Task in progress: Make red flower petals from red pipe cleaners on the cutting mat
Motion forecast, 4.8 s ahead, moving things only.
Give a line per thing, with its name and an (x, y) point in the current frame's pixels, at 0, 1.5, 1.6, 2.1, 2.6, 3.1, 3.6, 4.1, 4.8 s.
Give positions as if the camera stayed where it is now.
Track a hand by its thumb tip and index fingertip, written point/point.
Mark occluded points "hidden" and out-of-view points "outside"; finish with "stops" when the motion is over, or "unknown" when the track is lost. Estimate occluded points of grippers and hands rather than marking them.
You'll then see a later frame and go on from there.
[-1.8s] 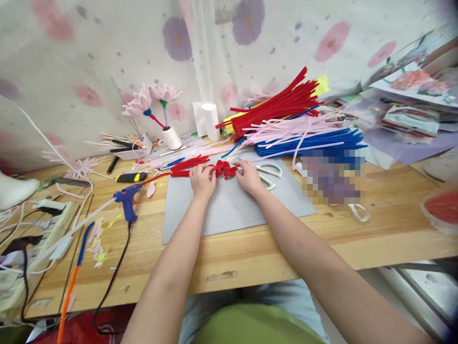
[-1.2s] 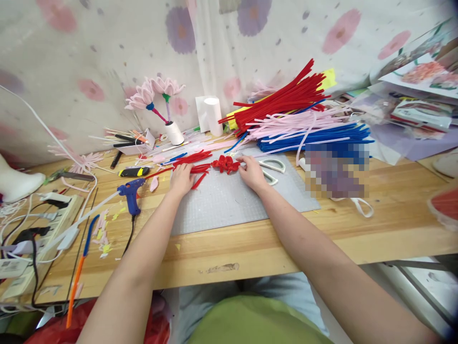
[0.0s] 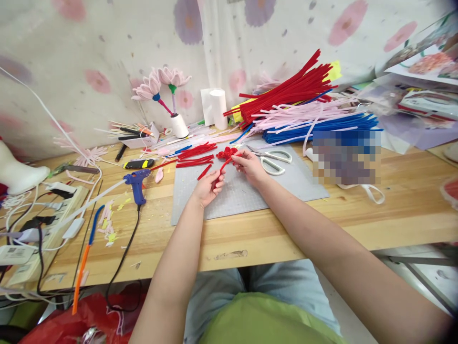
short red pipe cleaner: (223, 168) (212, 171) (215, 165) (219, 172) (226, 174) (228, 174) (229, 173) (228, 169) (210, 175)
left hand: (222, 171)/(225, 172) (206, 164)/(207, 166) (212, 166)/(215, 167) (225, 175)/(226, 180) (231, 184)/(231, 181) (232, 185)/(235, 184) (233, 185)/(235, 183) (226, 175)/(227, 176) (192, 168)/(191, 166)
right hand: (232, 156)/(236, 158) (217, 179)/(220, 178) (217, 176)/(220, 175) (226, 159)/(226, 164) (224, 165)/(232, 168) (227, 164)/(221, 169) (226, 164)/(224, 168) (229, 156)/(228, 159) (229, 158)/(227, 162)

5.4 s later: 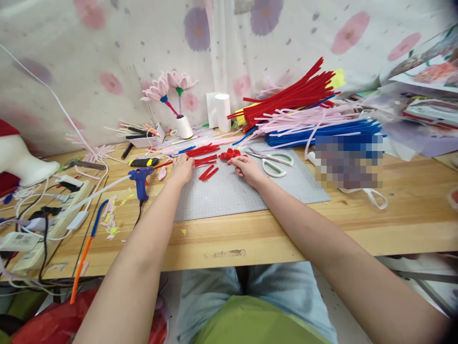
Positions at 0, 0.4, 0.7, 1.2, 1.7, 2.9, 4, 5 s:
short red pipe cleaner: (203, 164) (210, 163) (214, 175) (219, 172) (222, 173) (226, 174) (227, 176) (226, 169)
left hand: (192, 165)/(193, 165) (207, 163)/(204, 162) (217, 174)/(218, 171) (221, 173)/(220, 176) (227, 177)/(231, 180) (227, 186)/(233, 183) (229, 185)/(232, 185) (223, 177)/(226, 177)
right hand: (230, 158)/(230, 164) (226, 166)/(221, 155) (223, 168)/(222, 168) (225, 167)/(230, 170) (226, 163)/(231, 166) (224, 173)/(227, 175) (227, 163)/(233, 168) (230, 158)/(232, 163)

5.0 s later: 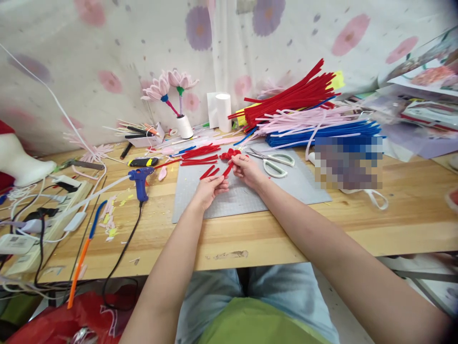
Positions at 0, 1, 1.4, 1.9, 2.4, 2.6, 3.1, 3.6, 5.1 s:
short red pipe cleaner: (228, 169) (216, 173) (216, 173) (216, 173) (216, 173) (216, 173) (216, 173) (216, 173) hidden
short red pipe cleaner: (198, 164) (198, 164) (198, 164) (225, 166) (227, 165) (222, 171) (224, 172) (223, 174) (216, 177)
left hand: (225, 177)/(227, 178) (180, 159)/(184, 161) (185, 148)/(190, 148) (223, 172)/(225, 167) (193, 167)/(196, 169) (214, 171)/(220, 178) (220, 184)/(222, 182) (209, 189)/(219, 178) (213, 166)/(213, 169)
right hand: (231, 158)/(233, 163) (232, 158)/(233, 163) (231, 158)/(232, 164) (229, 161)/(233, 166) (238, 154)/(240, 158) (233, 159)/(233, 162) (234, 158)/(234, 161) (234, 159)/(234, 161) (216, 182)/(221, 180)

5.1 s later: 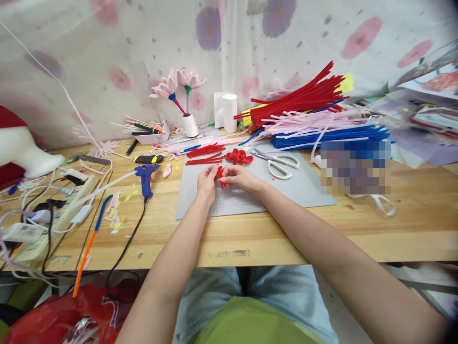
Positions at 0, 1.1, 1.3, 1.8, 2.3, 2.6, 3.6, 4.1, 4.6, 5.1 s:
short red pipe cleaner: (203, 162) (203, 162) (203, 162) (203, 162) (203, 162) (203, 162) (215, 160) (225, 167) (230, 170) (230, 171)
left hand: (218, 164)/(218, 168) (218, 168)/(218, 168) (218, 167)/(219, 168) (217, 166)/(218, 172) (215, 167)/(214, 171) (213, 162)/(214, 163) (215, 162)/(214, 161) (222, 171)/(222, 173) (231, 173)/(233, 174) (233, 175)/(233, 177)
right hand: (220, 181)/(225, 179) (218, 186)/(221, 185) (218, 188)/(221, 187) (222, 189)/(221, 189) (221, 189)/(221, 191) (220, 183)/(221, 181) (231, 168)/(226, 158) (231, 164)/(233, 168) stops

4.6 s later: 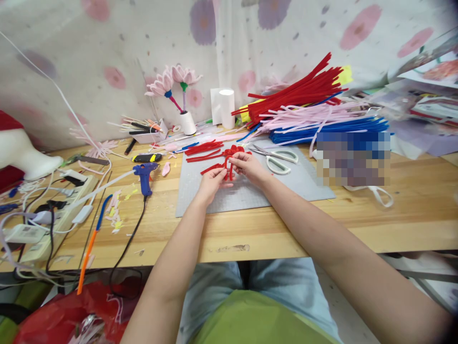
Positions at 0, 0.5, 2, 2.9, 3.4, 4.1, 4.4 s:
short red pipe cleaner: (204, 158) (204, 158) (204, 158) (199, 151) (226, 163) (228, 168) (228, 168)
left hand: (230, 169)/(231, 171) (231, 171)/(232, 173) (225, 171)/(223, 170) (197, 154)/(198, 154) (224, 170)/(229, 171) (232, 171)/(234, 171) (232, 171)/(233, 172)

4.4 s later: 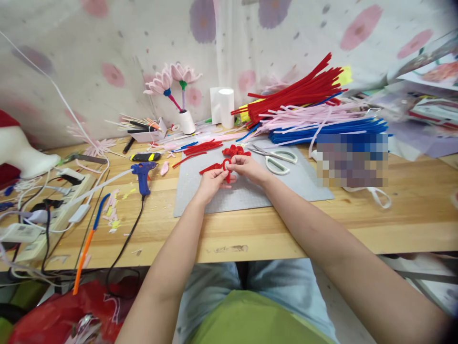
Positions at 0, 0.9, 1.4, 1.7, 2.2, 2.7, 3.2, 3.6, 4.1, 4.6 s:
short red pipe cleaner: (188, 158) (188, 158) (188, 158) (188, 158) (188, 158) (188, 158) (188, 158) (188, 158) (212, 168) (236, 179)
left hand: (231, 171)/(232, 172) (234, 177)/(235, 176) (235, 179)/(236, 178) (236, 180)/(236, 179) (238, 182)/(240, 179) (237, 179)/(239, 177) (223, 173)/(223, 170) (191, 161)/(186, 155) (182, 156)/(185, 155) (219, 169)/(224, 168)
right hand: (226, 166)/(234, 167) (226, 168)/(233, 168) (227, 172)/(234, 171) (230, 166)/(227, 166) (229, 164)/(228, 169) (228, 159)/(231, 164) (233, 153)/(231, 156) (236, 152)/(237, 155) (232, 156)/(232, 156) (230, 173)/(232, 175)

